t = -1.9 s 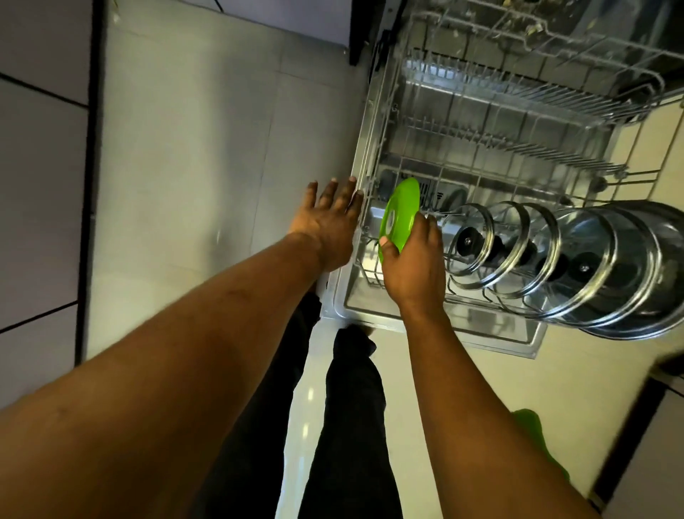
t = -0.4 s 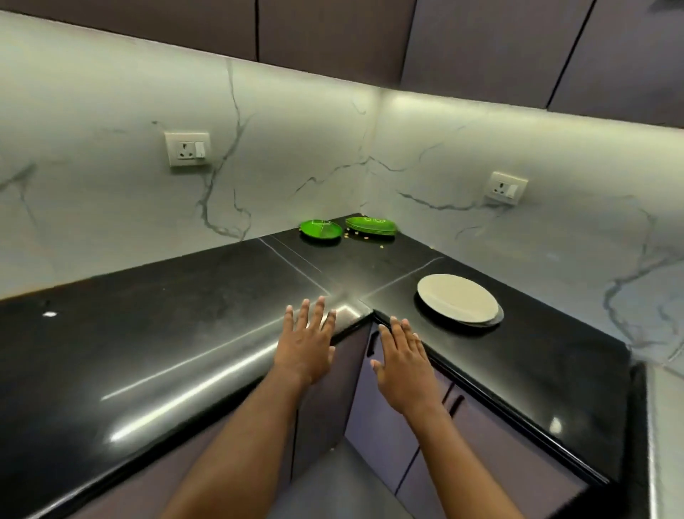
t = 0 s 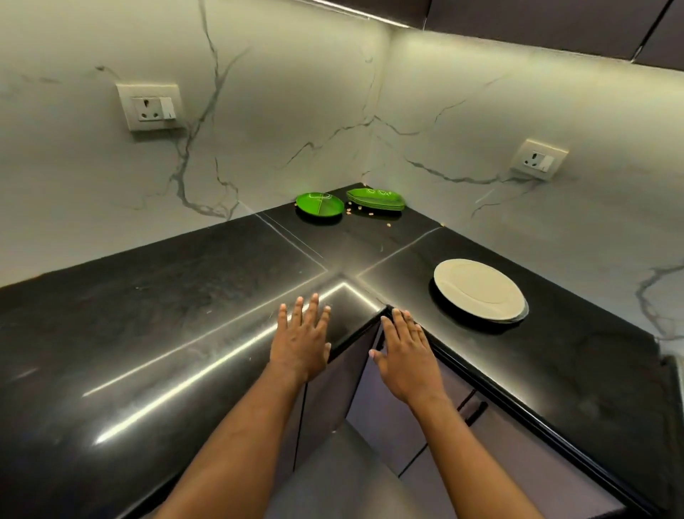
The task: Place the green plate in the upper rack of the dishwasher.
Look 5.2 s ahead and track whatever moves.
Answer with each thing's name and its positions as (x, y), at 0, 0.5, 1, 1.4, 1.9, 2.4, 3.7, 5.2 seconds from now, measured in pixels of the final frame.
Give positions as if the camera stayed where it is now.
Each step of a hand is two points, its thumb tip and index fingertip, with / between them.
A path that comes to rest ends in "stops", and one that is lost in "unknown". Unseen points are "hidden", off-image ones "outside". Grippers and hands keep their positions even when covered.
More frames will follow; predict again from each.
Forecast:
round green leaf-pattern plate: (320, 204) (320, 204) (320, 204) (320, 204) (319, 203) (327, 207) (406, 338) outside
left hand: (330, 339)/(326, 299) (330, 280)/(325, 251) (320, 263)/(310, 232) (314, 272)/(303, 240) (312, 275)/(302, 242) (313, 273)/(304, 240) (357, 386)/(340, 342) outside
right hand: (370, 346)/(384, 310) (359, 281)/(368, 254) (346, 251)/(348, 230) (333, 234)/(329, 219) (321, 218)/(318, 216) (342, 230)/(337, 225) (422, 383)/(409, 383) outside

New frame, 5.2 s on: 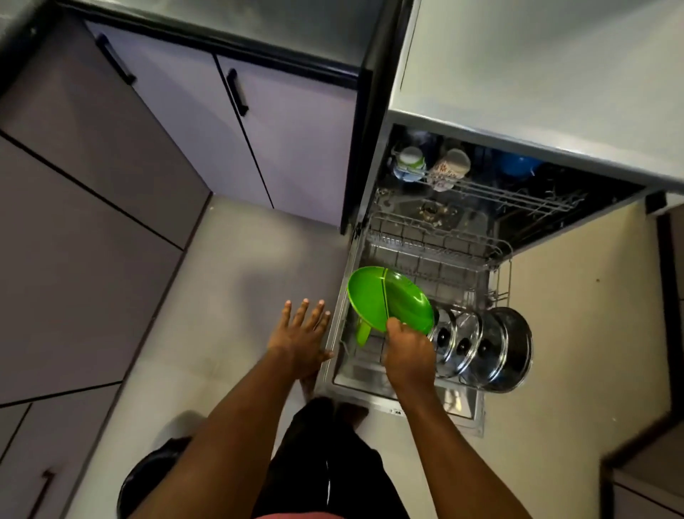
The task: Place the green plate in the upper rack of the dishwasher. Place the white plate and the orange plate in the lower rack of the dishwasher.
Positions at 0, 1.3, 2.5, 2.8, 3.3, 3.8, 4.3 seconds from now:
round green leaf-pattern plate: (390, 301) (385, 311) (381, 312) (379, 307) (386, 318) (399, 338) hidden
left hand: (333, 348)/(327, 307) (345, 326)/(349, 304) (345, 325)/(348, 302) (345, 327)/(346, 299) (322, 320)/(316, 289) (255, 180)/(220, 110) (23, 58)/outside
right hand: (393, 371)/(391, 351) (384, 317)/(388, 318) (383, 313)/(384, 320) (373, 317)/(388, 304) (352, 300)/(366, 271) (306, 208)/(319, 155) (94, 60)/outside

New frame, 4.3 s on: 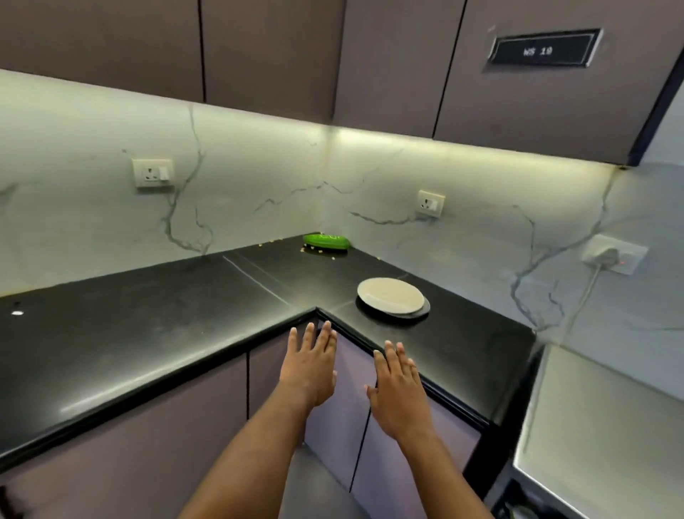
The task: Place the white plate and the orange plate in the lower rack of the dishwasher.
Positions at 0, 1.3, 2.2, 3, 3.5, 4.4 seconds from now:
white floral plate: (390, 295) (390, 295) (388, 291) (444, 293) (441, 326) (416, 483)
left hand: (335, 365)/(331, 324) (330, 320)/(331, 299) (347, 328)/(348, 306) (348, 324)/(349, 303) (379, 332)/(384, 308) (327, 451)/(340, 413)
right hand: (365, 379)/(376, 342) (353, 312)/(360, 293) (373, 301)/(375, 287) (435, 303)/(441, 305) (435, 350)/(439, 344) outside

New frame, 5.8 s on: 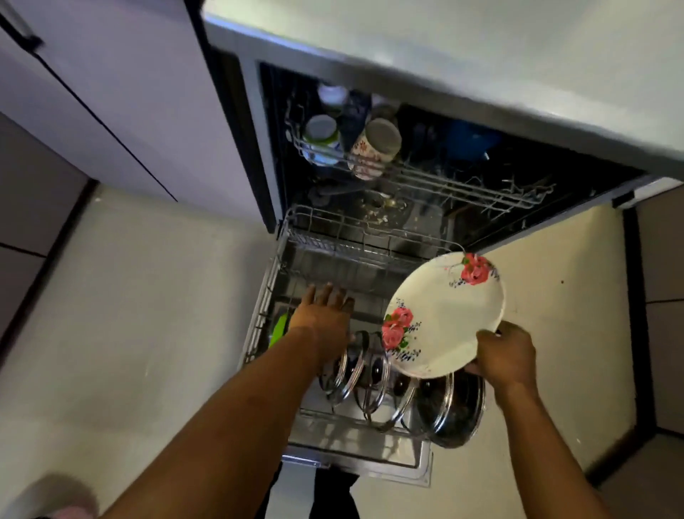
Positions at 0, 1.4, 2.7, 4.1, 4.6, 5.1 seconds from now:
white floral plate: (444, 315) (491, 278) (461, 281) (542, 462) hidden hidden
left hand: (355, 328)/(354, 289) (390, 318)/(387, 285) (388, 313)/(388, 280) outside unknown
right hand: (476, 339)/(467, 336) (510, 288)/(508, 297) (466, 294)/(498, 271) outside unknown

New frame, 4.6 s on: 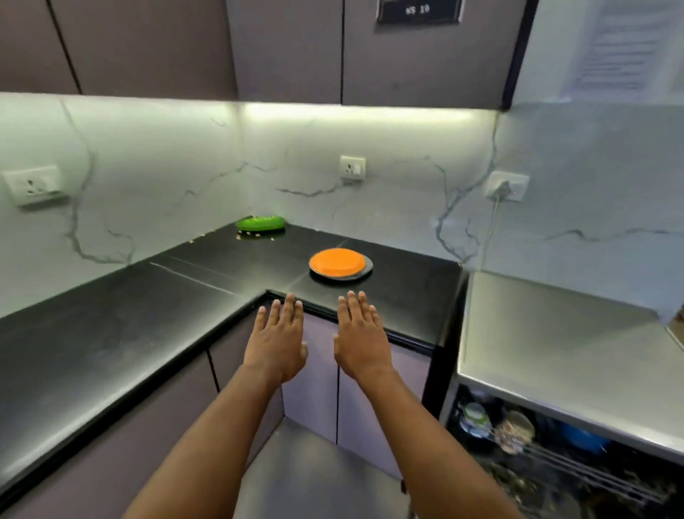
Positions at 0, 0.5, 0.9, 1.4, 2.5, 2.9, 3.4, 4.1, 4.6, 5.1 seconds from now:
orange plate: (337, 261) (337, 261) (337, 261) (337, 261) (331, 256) (327, 251) (319, 244) (302, 238) hidden hidden
grey speckled plate: hidden hidden hidden hidden hidden hidden hidden hidden (330, 229) (338, 256)
left hand: (306, 336)/(296, 295) (294, 299)/(286, 271) (302, 302)/(296, 279) (306, 299)/(303, 278) (306, 297)/(312, 280) (306, 298)/(312, 281) (307, 297)/(312, 282) (307, 290)/(312, 282) (308, 291)/(311, 278) (307, 298)/(311, 279)
right hand: (338, 329)/(345, 291) (313, 295)/(314, 267) (330, 282)/(329, 261) (334, 270)/(333, 268) (336, 276)/(323, 256) (331, 271)/(317, 254) (325, 258)/(313, 251) (302, 253)/(294, 245) (342, 230)/(348, 219) (350, 264)/(357, 262)

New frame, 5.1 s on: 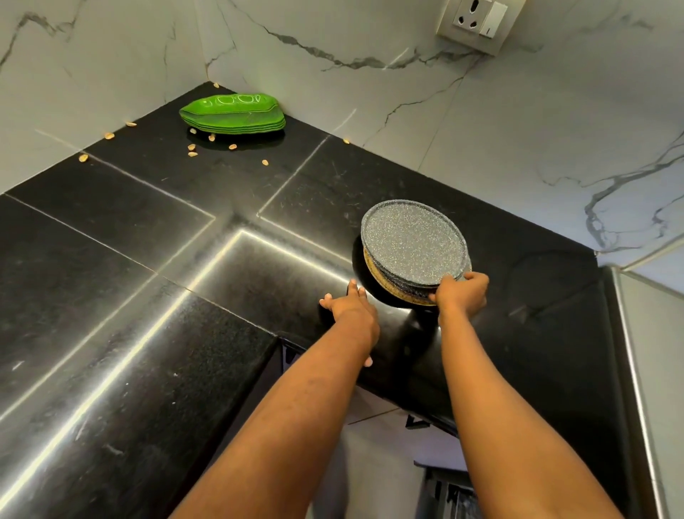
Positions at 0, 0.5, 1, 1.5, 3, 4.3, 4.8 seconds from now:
orange plate: hidden hidden (404, 249) (404, 249) (414, 252) (505, 489) outside
grey speckled plate: (414, 242) (413, 240) (437, 239) (480, 294) (498, 340) stops
left hand: (365, 360)/(363, 294) (365, 361)/(362, 295) (365, 362)/(363, 299) (368, 362)/(361, 293) (366, 360)/(359, 296) outside/(361, 453) outside
right hand: (449, 281)/(462, 275) (403, 280)/(402, 273) (448, 278)/(441, 273) (486, 343)/(475, 340) (399, 274)/(404, 285) (521, 490)/(517, 475) outside

